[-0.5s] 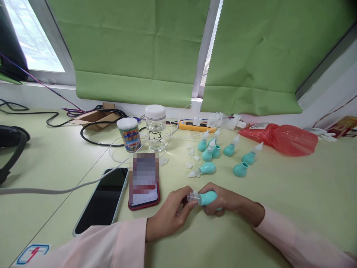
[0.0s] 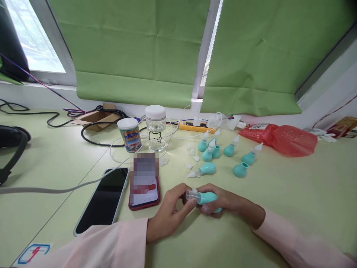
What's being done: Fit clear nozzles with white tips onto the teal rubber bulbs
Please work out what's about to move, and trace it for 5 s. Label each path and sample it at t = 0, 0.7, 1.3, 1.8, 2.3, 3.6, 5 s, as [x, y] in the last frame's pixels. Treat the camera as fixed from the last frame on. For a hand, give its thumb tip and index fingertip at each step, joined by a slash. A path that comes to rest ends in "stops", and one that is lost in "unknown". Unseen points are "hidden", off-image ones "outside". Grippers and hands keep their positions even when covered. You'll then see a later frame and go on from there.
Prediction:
teal rubber bulb with clear nozzle: [206, 198] [178, 201] [179, 200] [179, 200] [180, 200] [179, 200] [176, 152]
small white tip: [190, 166] [189, 165] [188, 161] [194, 179] [190, 175] [190, 181] [180, 141]
left hand: [196, 199]/[195, 202] [184, 186]/[188, 191] [188, 187]/[190, 186] [191, 189]/[193, 200] [192, 189]/[192, 205] [191, 189]/[190, 205] [186, 199]/[192, 201]
right hand: [203, 213]/[200, 206] [188, 167]/[188, 164] [186, 164]/[186, 162] [184, 185]/[193, 180] [183, 179]/[200, 181] [180, 178]/[195, 183] [166, 165]/[160, 160]

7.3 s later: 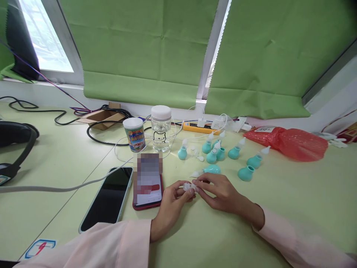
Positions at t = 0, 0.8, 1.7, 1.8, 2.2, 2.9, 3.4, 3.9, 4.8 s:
teal rubber bulb: [221, 154] [221, 154] [221, 154] [221, 154] [221, 154] [226, 160] [208, 181] [206, 185] [198, 204]
clear plastic nozzle: [189, 187] [190, 189] [190, 190] [190, 190] [190, 190] [188, 187] [190, 186] [191, 194] [185, 203]
left hand: [197, 189]/[197, 186] [196, 190]/[198, 189] [197, 192]/[194, 191] [198, 193]/[194, 191] [198, 193]/[196, 191] [195, 189]/[193, 188] [196, 190]/[193, 192] [192, 188]/[189, 205] [184, 195]/[184, 203]
right hand: [200, 190]/[192, 185] [196, 191]/[191, 184] [201, 158]/[199, 156] [199, 157]/[198, 156] [227, 136]/[222, 131] [228, 159]/[228, 156] [204, 187]/[202, 176] [206, 188]/[199, 184] [207, 198]/[197, 198]

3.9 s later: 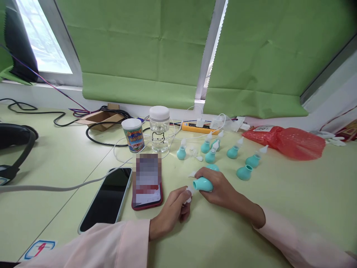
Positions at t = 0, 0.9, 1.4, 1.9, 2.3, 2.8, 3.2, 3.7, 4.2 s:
teal rubber bulb: [204, 185] [197, 203] [198, 202] [198, 203] [198, 194] [187, 198] [182, 199] [182, 206] [181, 201]
clear plastic nozzle: [189, 194] [184, 203] [185, 203] [187, 205] [183, 186] [185, 183] [189, 183] [188, 193] [190, 190]
small white tip: [200, 159] [200, 159] [200, 159] [200, 159] [200, 159] hidden hidden hidden [198, 182]
left hand: [190, 188]/[187, 204] [183, 195]/[183, 203] [181, 192]/[182, 204] [185, 197]/[185, 203] [193, 190]/[190, 193] [188, 186]/[190, 188] [191, 190]/[191, 183] [187, 199]/[188, 203] [194, 191]/[194, 199]
right hand: [204, 188]/[198, 183] [205, 197]/[196, 197] [198, 209]/[196, 206] [193, 218]/[194, 210] [191, 196]/[189, 189] [199, 166]/[195, 162] [199, 159]/[192, 157] [198, 161]/[190, 158] [200, 183]/[201, 177]

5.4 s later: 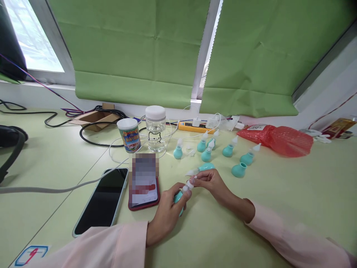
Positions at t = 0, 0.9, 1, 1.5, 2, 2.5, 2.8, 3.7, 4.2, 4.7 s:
teal rubber bulb: [178, 199] [189, 158] [186, 159] [181, 161] stops
teal rubber bulb with nozzle and white tip: [205, 168] [205, 168] [205, 168] [205, 168] [205, 168] [211, 183] [215, 193] [197, 158] stops
clear plastic nozzle: [186, 189] [190, 150] [188, 151] [182, 154] stops
clear plastic nozzle: [191, 153] [191, 153] [191, 153] [191, 153] [190, 153] [189, 181] [185, 184] [180, 213] [178, 210] [181, 183]
small white tip: [191, 183] [191, 145] [189, 146] [184, 148] stops
left hand: [190, 190]/[190, 198] [187, 201]/[193, 199] [187, 201]/[192, 199] [187, 201]/[193, 199] [188, 201]/[193, 199] [188, 188]/[185, 176] [188, 185]/[182, 183] [183, 184]/[183, 186] [177, 179]/[181, 188] [178, 180]/[180, 181]
right hand: [191, 182]/[191, 182] [190, 146]/[188, 146] [189, 145]/[187, 146] [190, 140]/[186, 138] [197, 157]/[192, 157] [193, 184]/[187, 180] [190, 187]/[186, 181] [199, 155]/[199, 150] [192, 174]/[196, 171] [184, 190]/[184, 187]

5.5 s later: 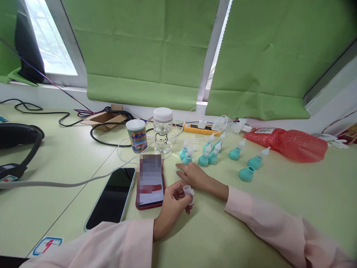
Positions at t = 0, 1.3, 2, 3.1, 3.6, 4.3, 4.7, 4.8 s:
teal rubber bulb: [246, 174] [246, 174] [246, 174] [246, 174] [248, 172] [219, 184] [211, 192] [210, 193]
clear plastic nozzle: [189, 194] [191, 188] [190, 190] [191, 190] [192, 191] [193, 187] [196, 191] [196, 191]
left hand: [193, 197]/[189, 198] [198, 190]/[189, 186] [197, 191]/[188, 188] [197, 189]/[191, 181] [198, 190]/[192, 186] [198, 189]/[194, 183] [202, 193]/[199, 192] [203, 193]/[201, 196]
right hand: [179, 171]/[176, 168] [198, 189]/[192, 185] [197, 199]/[192, 184] [197, 195]/[194, 178] [238, 168]/[242, 156] [219, 191]/[211, 182] [210, 193]/[205, 190] [210, 192]/[204, 192]

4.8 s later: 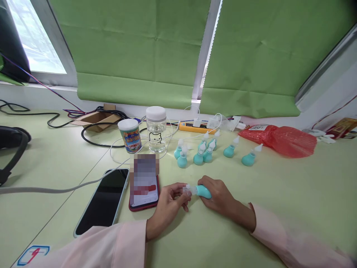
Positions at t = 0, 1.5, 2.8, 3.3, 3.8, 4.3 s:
teal rubber bulb: [204, 192] [180, 205] [180, 199] [179, 198] [180, 198] [185, 193]
clear plastic nozzle: [190, 191] [182, 188] [191, 192] [190, 190] [189, 189] [196, 185]
small white tip: hidden hidden [199, 188] [195, 186] [196, 182] [204, 176]
left hand: [197, 192]/[195, 195] [185, 186]/[189, 181] [196, 197]/[199, 192] [195, 192]/[201, 193] [194, 192]/[198, 193] [194, 197]/[192, 184]
right hand: [204, 191]/[199, 191] [179, 143]/[184, 141] [200, 193]/[193, 189] [195, 190]/[195, 189] [193, 187]/[192, 189] [196, 180]/[196, 179]

